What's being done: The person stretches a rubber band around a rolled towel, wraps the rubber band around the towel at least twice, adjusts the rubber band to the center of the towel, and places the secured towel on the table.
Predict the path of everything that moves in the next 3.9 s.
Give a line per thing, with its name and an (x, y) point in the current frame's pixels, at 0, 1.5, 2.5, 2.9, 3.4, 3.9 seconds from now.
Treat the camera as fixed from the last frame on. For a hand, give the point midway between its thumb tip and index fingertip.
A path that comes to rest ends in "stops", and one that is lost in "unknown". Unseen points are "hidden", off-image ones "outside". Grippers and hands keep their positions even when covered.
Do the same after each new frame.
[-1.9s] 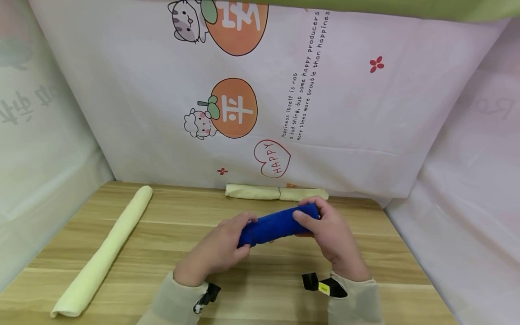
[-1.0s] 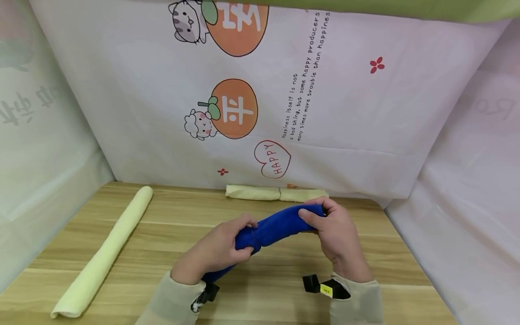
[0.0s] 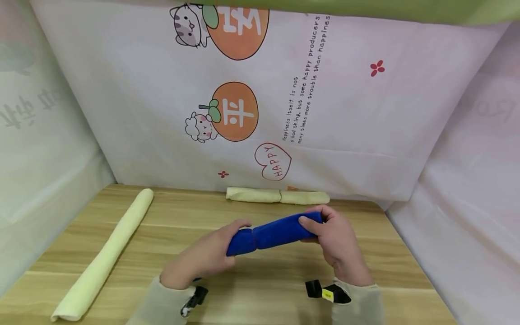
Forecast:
blue rolled towel: (266, 236) (280, 210) (279, 206) stops
left hand: (249, 239) (240, 200) (259, 203) (260, 203) (260, 206) (261, 213)
right hand: (306, 216) (329, 207) (312, 210) stops

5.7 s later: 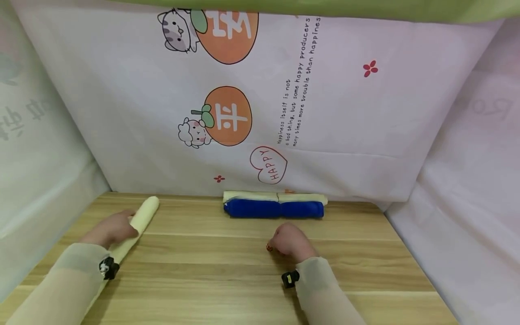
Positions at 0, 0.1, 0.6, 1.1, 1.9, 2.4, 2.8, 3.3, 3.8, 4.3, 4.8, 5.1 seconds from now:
pale yellow rolled towel: hidden (128, 248) (155, 254) (177, 258) (191, 266) (191, 266) (191, 266) (191, 266) (191, 266) (191, 266) (193, 264) (192, 260)
reddish-brown rubber band: (270, 246) (270, 247) (269, 247) (272, 240) (268, 246) (265, 251) (267, 240) (271, 227) (276, 236) (289, 225) (297, 221) (297, 223)
right hand: (277, 248) (277, 248) (277, 248) (281, 239) (275, 242) (276, 242) (276, 248) (282, 227) (291, 218) (280, 217) (292, 213) (291, 215)

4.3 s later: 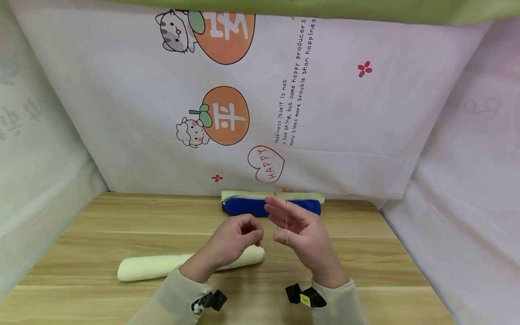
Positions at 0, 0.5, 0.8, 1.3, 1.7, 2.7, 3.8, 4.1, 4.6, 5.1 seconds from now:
pale yellow rolled towel: (191, 264) (191, 261) (191, 258) (193, 264) (194, 264) (200, 256) (206, 257) (205, 255) (200, 245) (194, 241)
reddish-brown rubber band: (286, 222) (294, 218) (294, 221) (293, 225) (292, 227) (266, 235) (256, 241) (251, 242) (247, 232) (240, 232)
left hand: (267, 234) (252, 260) (250, 248) (253, 258) (255, 258) (257, 241) (264, 245) (257, 244) (241, 227) (233, 216)
right hand: (277, 214) (289, 211) (288, 213) (288, 215) (286, 217) (260, 234) (257, 246) (255, 244) (263, 239) (262, 266)

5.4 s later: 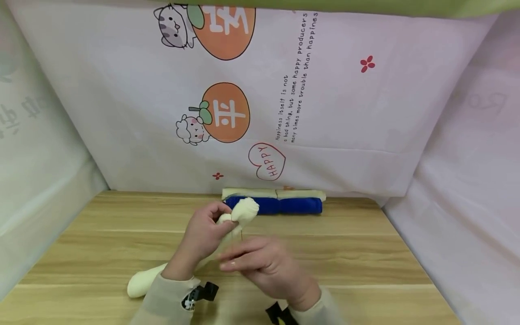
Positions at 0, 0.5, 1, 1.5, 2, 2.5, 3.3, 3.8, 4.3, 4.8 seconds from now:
pale yellow rolled towel: (198, 251) (197, 258) (202, 243) (216, 235) (217, 238) (213, 238) (216, 235) (218, 241) (218, 245) (220, 247)
reddish-brown rubber band: (236, 235) (243, 221) (248, 224) (250, 239) (250, 242) (244, 235) (249, 231) (255, 235) (258, 237) (258, 241)
left hand: (241, 221) (232, 214) (240, 219) (251, 238) (256, 240) (255, 234) (258, 230) (265, 235) stops
right hand: (232, 269) (248, 222) (265, 212) (253, 235) (257, 243) (261, 235) (262, 225) (267, 220) (267, 226) (269, 226)

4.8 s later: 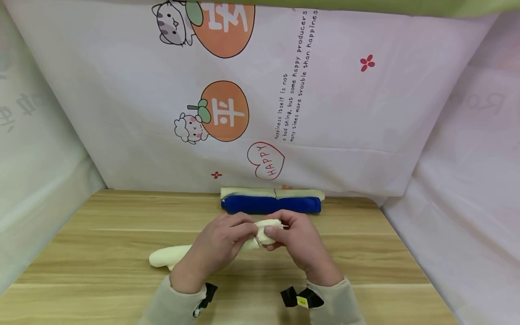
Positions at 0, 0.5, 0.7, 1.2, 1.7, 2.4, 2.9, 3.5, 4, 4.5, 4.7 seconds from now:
pale yellow rolled towel: (219, 246) (227, 239) (227, 238) (229, 236) (230, 237) (237, 232) (231, 234) (233, 245) (243, 242) (229, 241) (233, 239)
reddish-brown rubber band: (257, 240) (255, 231) (255, 232) (255, 232) (260, 235) (257, 231) (249, 230) (260, 238) (252, 239) (243, 230) (247, 235)
left hand: (261, 236) (258, 236) (264, 234) (260, 233) (263, 233) (263, 239) (259, 230) (263, 236) (257, 247) (258, 231) (259, 233)
right hand: (268, 225) (279, 217) (278, 218) (273, 221) (275, 221) (284, 214) (270, 219) (278, 219) (284, 215) (269, 220) (274, 222)

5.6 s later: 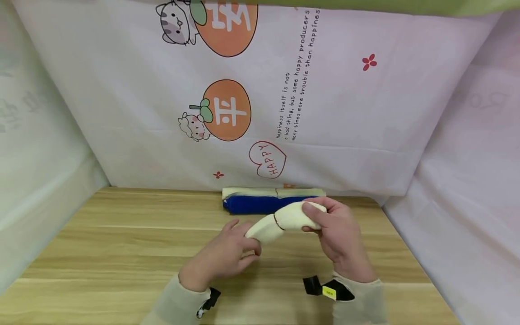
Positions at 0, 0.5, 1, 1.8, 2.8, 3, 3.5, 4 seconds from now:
pale yellow rolled towel: (258, 232) (242, 241) (247, 241) (238, 238) (237, 247) (237, 246) stops
reddish-brown rubber band: (278, 222) (261, 233) (259, 239) (253, 233) (254, 247) (253, 247) (258, 235) (253, 244)
left hand: (264, 254) (270, 236) (262, 241) (259, 236) (253, 249) (254, 249) (266, 240) (256, 247)
right hand: (300, 207) (284, 214) (286, 212) (281, 213) (277, 223) (279, 221) (285, 212) (281, 224)

